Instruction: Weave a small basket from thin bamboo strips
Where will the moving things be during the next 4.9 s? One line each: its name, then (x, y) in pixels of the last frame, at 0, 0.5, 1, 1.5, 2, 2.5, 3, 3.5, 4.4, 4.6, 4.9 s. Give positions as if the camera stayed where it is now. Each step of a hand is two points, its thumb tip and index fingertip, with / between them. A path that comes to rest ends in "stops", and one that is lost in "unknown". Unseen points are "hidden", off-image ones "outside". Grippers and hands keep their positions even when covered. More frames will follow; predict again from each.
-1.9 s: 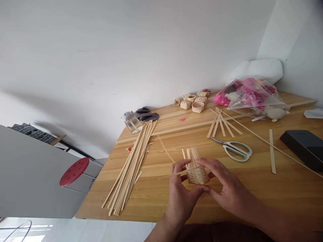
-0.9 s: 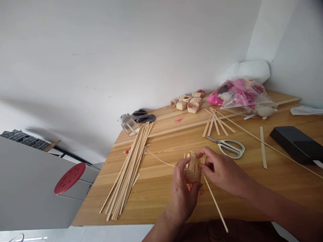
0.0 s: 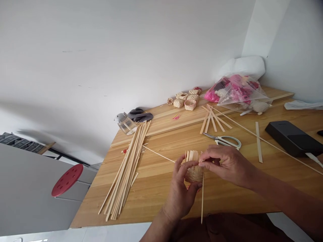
left hand: (196, 184)/(198, 164) (202, 184)/(194, 165) (203, 183)/(194, 168) (201, 184)/(195, 168) (208, 188)/(192, 167) (204, 188)/(189, 165) (203, 181)/(185, 164) (205, 183)/(188, 169) (201, 182)/(185, 154) (197, 185)/(185, 154) (199, 189)/(194, 166)
right hand: (201, 161)/(200, 164) (203, 170)/(200, 175) (201, 168)/(206, 174) (200, 165)/(201, 167) (199, 164)/(198, 166) (198, 167)/(197, 170) (200, 173)/(196, 164) (201, 182)/(197, 169) (203, 179)/(191, 167) (208, 181)/(191, 166) (201, 161)/(197, 156)

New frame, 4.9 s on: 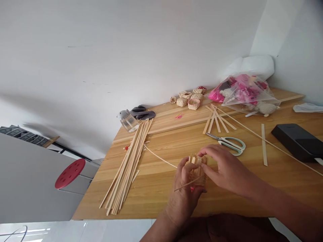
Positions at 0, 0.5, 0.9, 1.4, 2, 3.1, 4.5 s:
left hand: (200, 189)/(197, 166) (204, 187)/(203, 164) (203, 187)/(202, 167) (205, 189)/(202, 174) (206, 185)/(197, 171) (205, 185)/(195, 172) (207, 187)/(193, 171)
right hand: (204, 161)/(200, 156) (210, 160)/(210, 164) (212, 164)/(210, 167) (213, 168)/(212, 173) (203, 172)/(202, 176) (206, 168)/(199, 171) (205, 169)/(205, 175)

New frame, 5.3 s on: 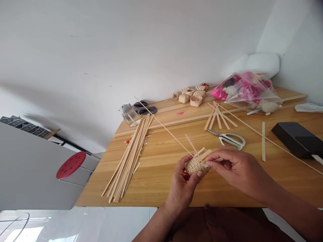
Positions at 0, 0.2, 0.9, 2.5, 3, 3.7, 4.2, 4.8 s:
left hand: (202, 171)/(193, 156) (200, 171)/(196, 159) (199, 170)/(196, 162) (199, 166)/(194, 160) (196, 164)/(193, 158) (185, 156)/(188, 155) (196, 164)/(194, 156) (195, 165)/(188, 153)
right hand: (209, 159)/(208, 160) (214, 159)/(214, 158) (205, 165)/(205, 163) (203, 159)/(204, 161) (200, 152)/(199, 153) (205, 162)/(200, 162) (203, 161)/(207, 165) (204, 161)/(202, 158)

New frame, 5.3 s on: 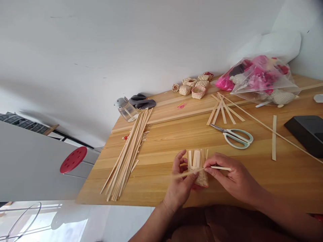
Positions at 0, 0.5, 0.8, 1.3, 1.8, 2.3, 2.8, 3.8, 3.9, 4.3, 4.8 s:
partly woven bamboo basket with loose strip ends: (199, 173) (202, 190) (203, 193) (206, 194) (206, 194) (205, 194) (206, 196) (206, 194) stops
left hand: (199, 169)/(187, 151) (193, 175)/(192, 167) (200, 182)/(189, 172) (199, 184)/(197, 172) (204, 182)/(198, 171) (198, 180)/(197, 171) (203, 189)/(198, 187) (204, 183)/(198, 183) (202, 179)/(197, 183) (201, 177)/(198, 184) (188, 160)/(193, 176)
right hand: (207, 165)/(206, 169) (208, 178)/(208, 183) (215, 185)/(205, 180) (198, 175)/(197, 170) (198, 175)/(201, 172) (198, 173)/(202, 173) (198, 172)/(201, 174) (209, 187)/(213, 189) (208, 186)/(212, 188) (202, 177)/(205, 180) (200, 179)/(198, 177)

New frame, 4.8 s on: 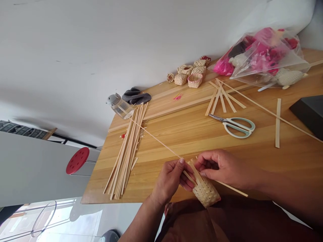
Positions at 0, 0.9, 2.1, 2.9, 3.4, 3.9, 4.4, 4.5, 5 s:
left hand: (186, 156)/(192, 171) (182, 177)/(189, 201) (199, 186)/(200, 182) (204, 193)/(201, 179) (203, 194)/(202, 186) (204, 194)/(201, 183) (202, 194)/(199, 184) (203, 195)/(200, 185) (205, 197)/(205, 191)
right hand: (200, 174)/(197, 172) (200, 170)/(206, 173) (210, 183)/(209, 182) (213, 196)/(208, 180) (213, 197)/(211, 185) (212, 198)/(209, 184) (213, 198)/(208, 181) (213, 198)/(209, 182) (215, 200)/(216, 191)

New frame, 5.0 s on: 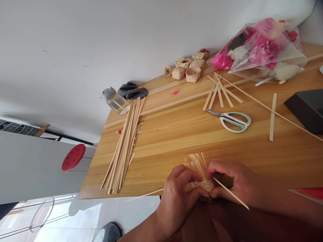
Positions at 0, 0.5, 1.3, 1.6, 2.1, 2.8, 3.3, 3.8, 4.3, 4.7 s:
partly woven bamboo basket with loose strip ends: (201, 181) (201, 182) (205, 184) (204, 184) (204, 186) (205, 188) (206, 188) (200, 184) (200, 185) (197, 183)
left hand: (202, 190)/(201, 184) (197, 169)/(192, 171) (206, 180)/(199, 175) (210, 181)/(199, 179) (205, 182)/(200, 181) (201, 181)/(198, 183) (202, 182)/(198, 182) (195, 173)/(195, 168) (189, 166)/(188, 172) (195, 171)/(189, 173)
right hand: (210, 192)/(212, 183) (206, 185)/(208, 177) (215, 191)/(198, 168) (217, 197)/(209, 179) (212, 194)/(213, 184) (209, 193)/(216, 182) (211, 193)/(216, 182) (210, 183)/(197, 169) (208, 178)/(196, 159) (206, 174)/(200, 176)

